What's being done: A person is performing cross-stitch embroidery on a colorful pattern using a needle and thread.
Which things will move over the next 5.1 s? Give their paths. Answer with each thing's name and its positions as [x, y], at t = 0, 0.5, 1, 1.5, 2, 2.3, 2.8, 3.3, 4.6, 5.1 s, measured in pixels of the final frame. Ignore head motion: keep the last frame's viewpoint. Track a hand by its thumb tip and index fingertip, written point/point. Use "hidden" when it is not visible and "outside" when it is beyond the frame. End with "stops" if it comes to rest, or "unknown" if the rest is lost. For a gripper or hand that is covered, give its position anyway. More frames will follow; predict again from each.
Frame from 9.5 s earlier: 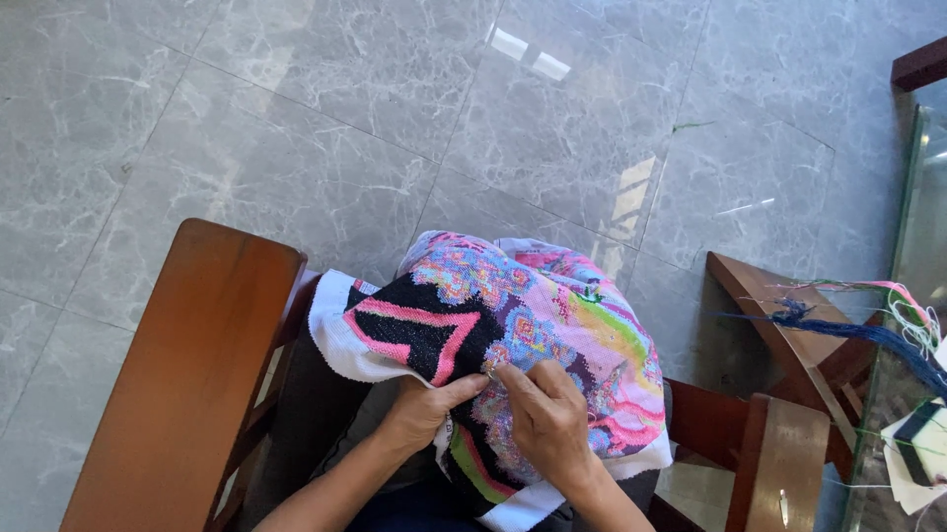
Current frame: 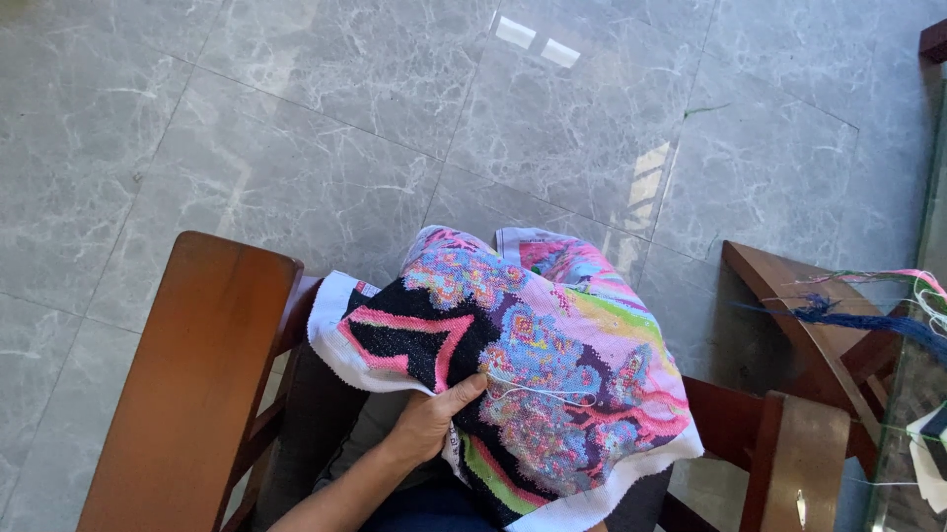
needle with white thread: [494, 380] [495, 381] [496, 389] [483, 378] [479, 370] [549, 387] [914, 294] [578, 371] [493, 382] [496, 379]
left hand: [485, 375]/[482, 340] [489, 379]/[479, 334] [485, 389]/[483, 350] [485, 388]/[486, 357] [492, 391]/[486, 362] [468, 374]/[472, 372] [468, 374]/[460, 354] [487, 386]/[476, 345] [485, 391]/[466, 348] [486, 391]/[466, 348]

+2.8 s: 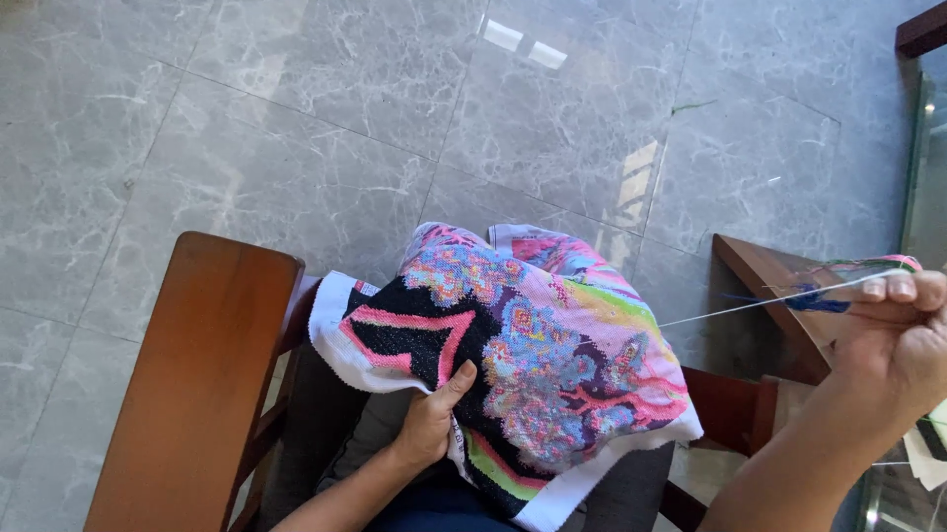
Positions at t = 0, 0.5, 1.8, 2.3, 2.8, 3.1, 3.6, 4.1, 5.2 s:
needle with white thread: [897, 272] [578, 358] [495, 370] [498, 367] [497, 368] [499, 365] [501, 358] [511, 360] hidden
left hand: [469, 365]/[460, 346] [489, 376]/[477, 337] [487, 380]/[466, 340] [488, 381]/[467, 340] [488, 381]/[465, 340] [493, 376]/[477, 341] [493, 369]/[484, 332] [496, 372]/[483, 330] [494, 390]/[488, 354]
right hand: [932, 279]/[922, 304] [600, 381]/[586, 355] [518, 375]/[507, 365] [516, 371]/[506, 369] [523, 367]/[509, 373] [513, 360]/[503, 365] [511, 355]/[504, 363] [525, 351]/[520, 353] unknown

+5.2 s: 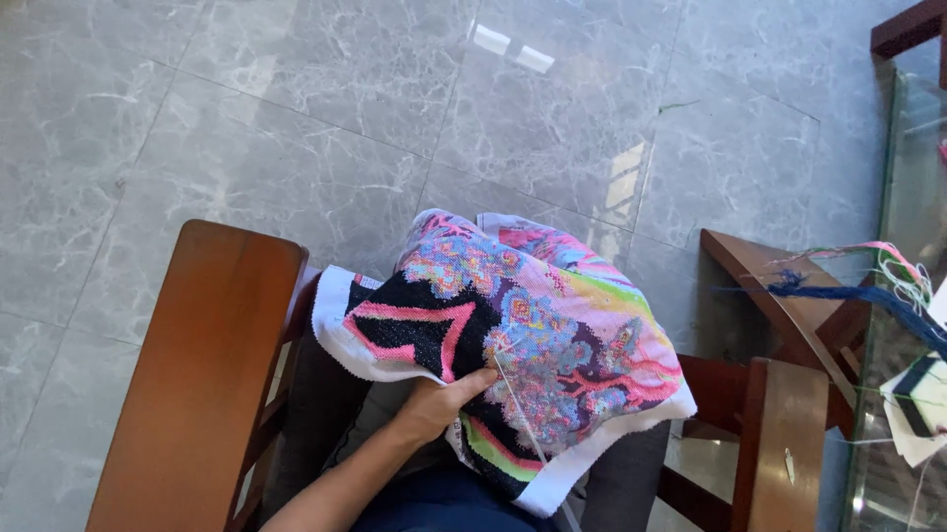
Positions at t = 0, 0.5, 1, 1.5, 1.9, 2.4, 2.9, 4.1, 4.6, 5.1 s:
needle with white thread: hidden [618, 478] [500, 358] [503, 352] [502, 350] [498, 352] [496, 350] [489, 353] [466, 360] [478, 361]
left hand: [495, 374]/[487, 341] [492, 378]/[484, 346] [489, 385]/[496, 368] [494, 383]/[496, 359] [496, 374]/[486, 339] [484, 351]/[473, 320] [485, 350]/[469, 314] [497, 370]/[492, 335] [496, 379]/[501, 359] [494, 377]/[492, 341]

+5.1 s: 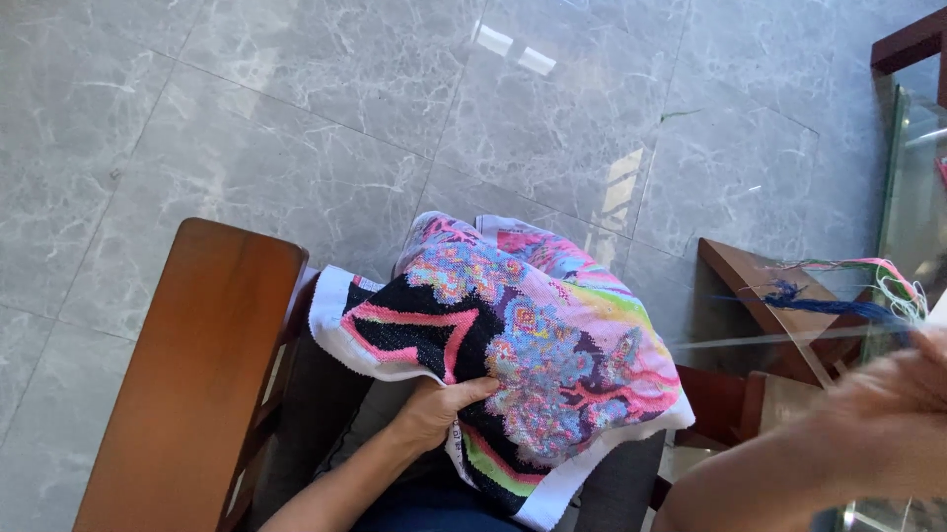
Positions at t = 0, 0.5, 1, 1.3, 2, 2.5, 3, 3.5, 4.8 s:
colorful cross-stitch fabric: [509, 350] [508, 343] [511, 342] [512, 342] [507, 341] [508, 342] [508, 342] [509, 340] [516, 332]
needle with white thread: [481, 365] [493, 366] [502, 351] [489, 348] [500, 361] [499, 359] [500, 358] [497, 356] [504, 343]
left hand: [496, 382]/[494, 345] [485, 365]/[487, 342] [498, 360]/[493, 336] [504, 369]/[480, 323] [487, 365]/[479, 331] [488, 368]/[472, 331] [488, 370]/[473, 334] [492, 367]/[477, 333] [497, 353]/[495, 328]
right hand: outside [508, 373]/[502, 365] [511, 345]/[511, 342] [503, 343]/[499, 349] [515, 371]/[507, 359] [513, 366]/[507, 356] [518, 361]/[506, 362] [521, 353]/[508, 359] [508, 341]/[509, 348]

